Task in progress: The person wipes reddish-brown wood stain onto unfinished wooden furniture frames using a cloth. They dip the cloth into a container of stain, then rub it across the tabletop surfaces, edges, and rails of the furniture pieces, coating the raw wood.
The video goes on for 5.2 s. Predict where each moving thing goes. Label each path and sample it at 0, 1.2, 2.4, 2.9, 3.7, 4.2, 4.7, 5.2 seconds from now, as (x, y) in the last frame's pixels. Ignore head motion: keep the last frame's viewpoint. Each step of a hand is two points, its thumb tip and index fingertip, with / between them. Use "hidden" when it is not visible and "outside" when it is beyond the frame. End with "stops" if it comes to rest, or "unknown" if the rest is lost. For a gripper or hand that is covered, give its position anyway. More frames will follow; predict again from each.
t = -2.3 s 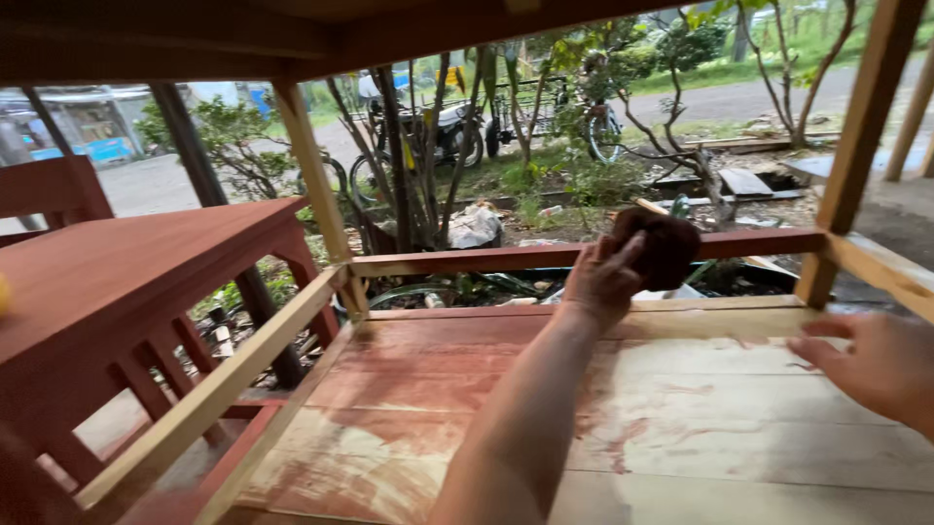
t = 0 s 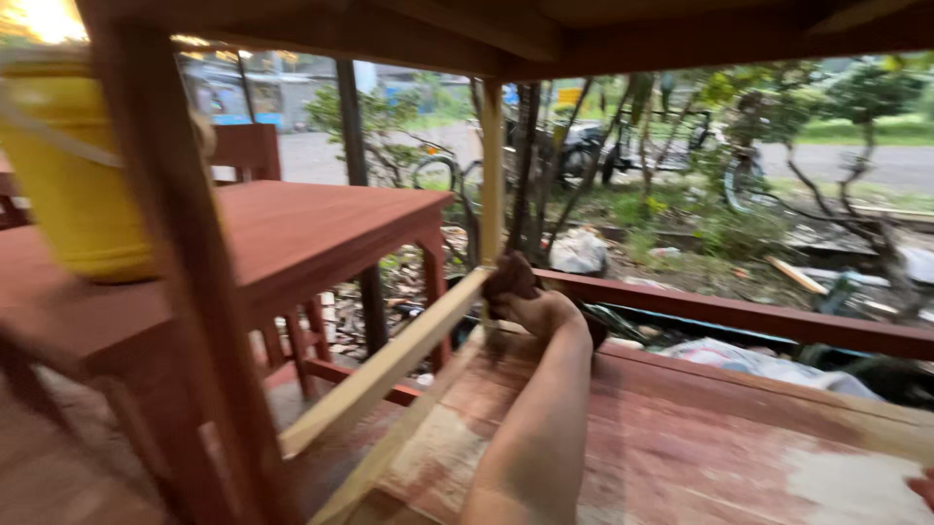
dark brown staining cloth: (517, 283) (763, 353) (544, 277) (678, 317) outside (797, 336) (632, 308) (908, 379)
left hand: (528, 284)/(497, 286) (750, 293)/(767, 301) (570, 402)/(556, 380) (590, 390)/(579, 367) (747, 461)/(742, 442) (628, 390)/(623, 378) (630, 383)/(613, 370) (666, 398)/(658, 389)
right hand: (878, 447)/(873, 445) (740, 376)/(766, 315) (542, 305)/(519, 283) (692, 350)/(673, 315) outside (824, 352)/(807, 338) (644, 322)/(636, 310) outside

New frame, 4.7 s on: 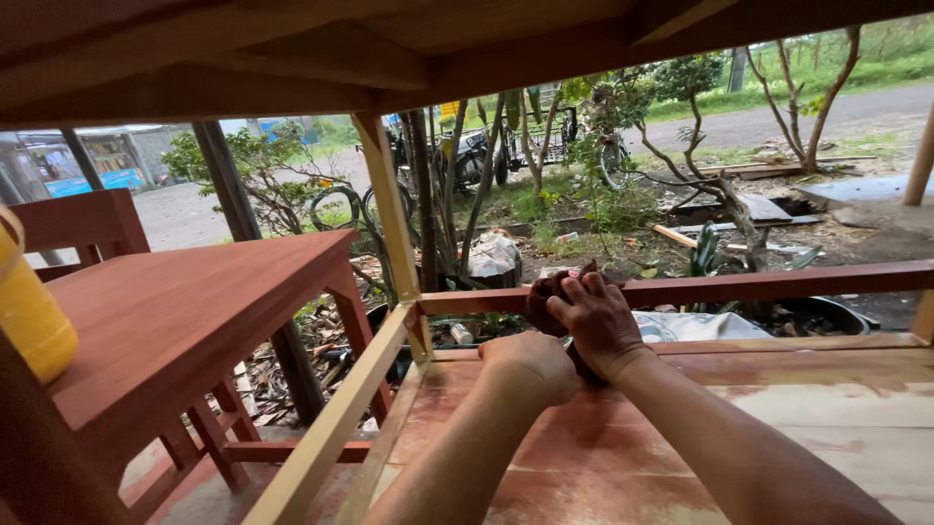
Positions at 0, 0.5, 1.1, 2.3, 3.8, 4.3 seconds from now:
dark brown staining cloth: (553, 303) (775, 307) (800, 285) (448, 316) (469, 415) (453, 449)
left hand: (568, 377)/(550, 367) (602, 382)/(593, 374) (635, 422)/(617, 402) (522, 395)/(499, 380) (473, 278)/(464, 269) (481, 280)/(476, 257)
right hand: (566, 313)/(557, 304) (822, 294)/(812, 275) (779, 274)/(797, 266) (448, 316)/(446, 310) (402, 332)/(406, 332) (396, 320)/(399, 316)

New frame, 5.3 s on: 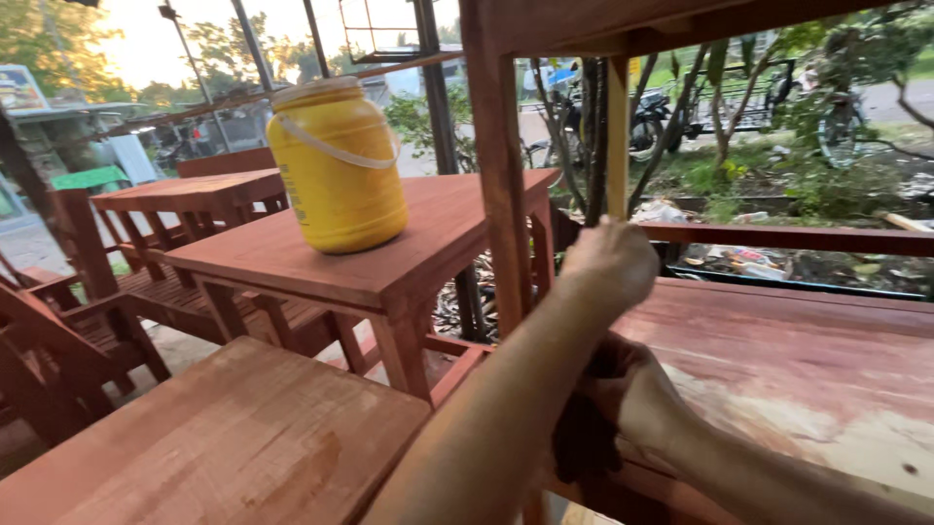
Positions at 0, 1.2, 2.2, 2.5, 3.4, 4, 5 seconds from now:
dark brown staining cloth: (587, 416) outside outside outside outside outside outside
left hand: (634, 249)/(619, 249) outside outside outside outside outside outside
right hand: (564, 381)/(559, 357) outside outside outside outside outside outside

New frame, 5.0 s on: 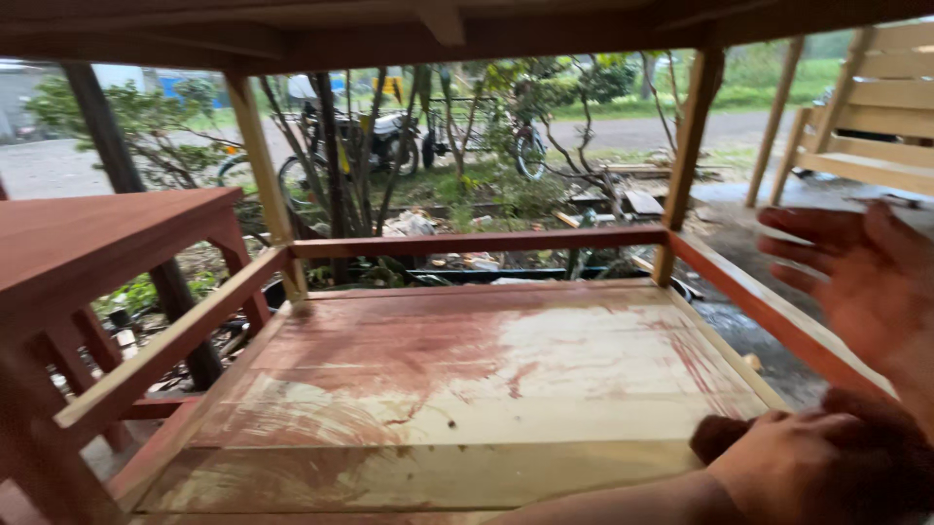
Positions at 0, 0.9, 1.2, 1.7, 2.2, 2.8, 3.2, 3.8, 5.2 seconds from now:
dark brown staining cloth: (839, 420) (619, 344) (598, 341) (589, 320) (581, 336) (578, 334) (575, 334) (598, 322) (581, 322)
left hand: (875, 462)/(886, 447) (633, 323)/(620, 329) (587, 303)/(572, 306) (566, 246)/(555, 250) (599, 270)/(587, 286) (655, 271)/(649, 275) (680, 304)/(641, 288) (705, 272)/(681, 260) (659, 308)/(643, 292)
right hand: (879, 200)/(787, 215) (790, 224)/(723, 252) (774, 258)/(717, 285) (704, 291)/(680, 306) (686, 299)/(676, 311) (700, 311)/(681, 332) (708, 317)/(693, 336) (714, 311)/(700, 309) (686, 335)/(679, 336)

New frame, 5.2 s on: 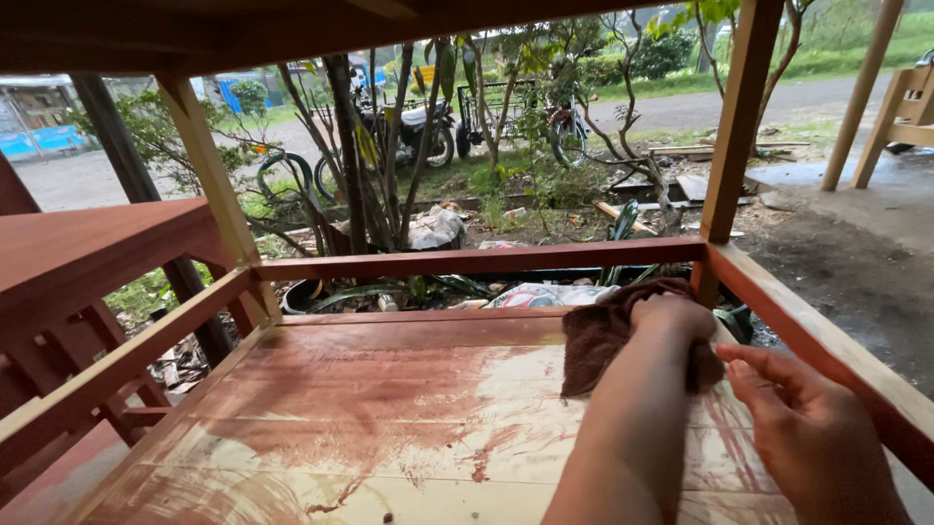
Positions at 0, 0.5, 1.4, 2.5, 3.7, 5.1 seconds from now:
left hand: (704, 323)/(686, 302) (711, 320)/(700, 298) (706, 317)/(696, 297) (701, 316)/(683, 307) (703, 314)/(690, 303) (705, 321)/(710, 289)
right hand: (735, 371)/(726, 369) (739, 372)/(731, 365) (723, 375)/(730, 359) (711, 376)/(716, 371) (714, 379)/(717, 375) (716, 383)/(721, 372)

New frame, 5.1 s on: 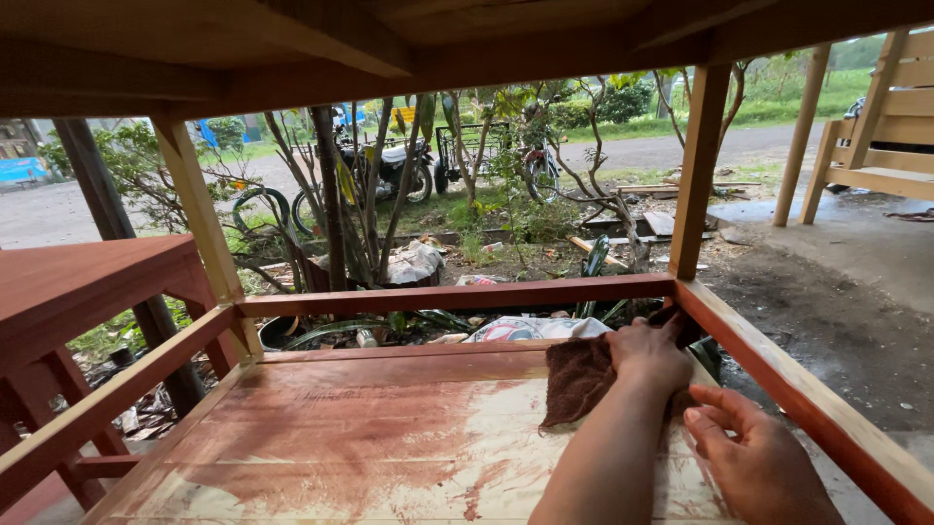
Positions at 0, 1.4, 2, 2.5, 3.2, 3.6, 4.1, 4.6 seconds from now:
dark brown staining cloth: (587, 373) (614, 361) (603, 362) (642, 310) (708, 316) (771, 395) (719, 303) (732, 307)
left hand: (678, 351)/(681, 320) (668, 411)/(674, 359) (688, 348)/(690, 329) (656, 307)/(654, 285) (723, 294)/(723, 282) (829, 390)/(820, 367) (722, 293)/(710, 293) (738, 302)/(729, 294)
right hand: (692, 411)/(696, 401) (677, 412)/(682, 405) (679, 419)/(682, 410) (703, 391)/(700, 389) (766, 383)/(744, 379) (851, 400)/(832, 364) (829, 398)/(878, 336) (901, 370)/(874, 329)

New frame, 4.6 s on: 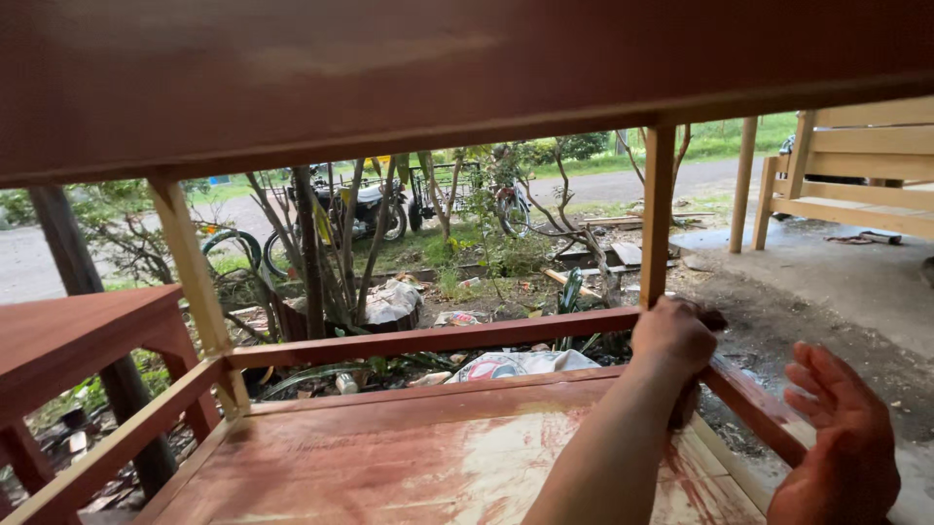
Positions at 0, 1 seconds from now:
dark brown staining cloth: (700, 332) (795, 519)
left hand: (706, 328)/(696, 320) (835, 482)/(915, 458)
right hand: (848, 385)/(823, 349) outside

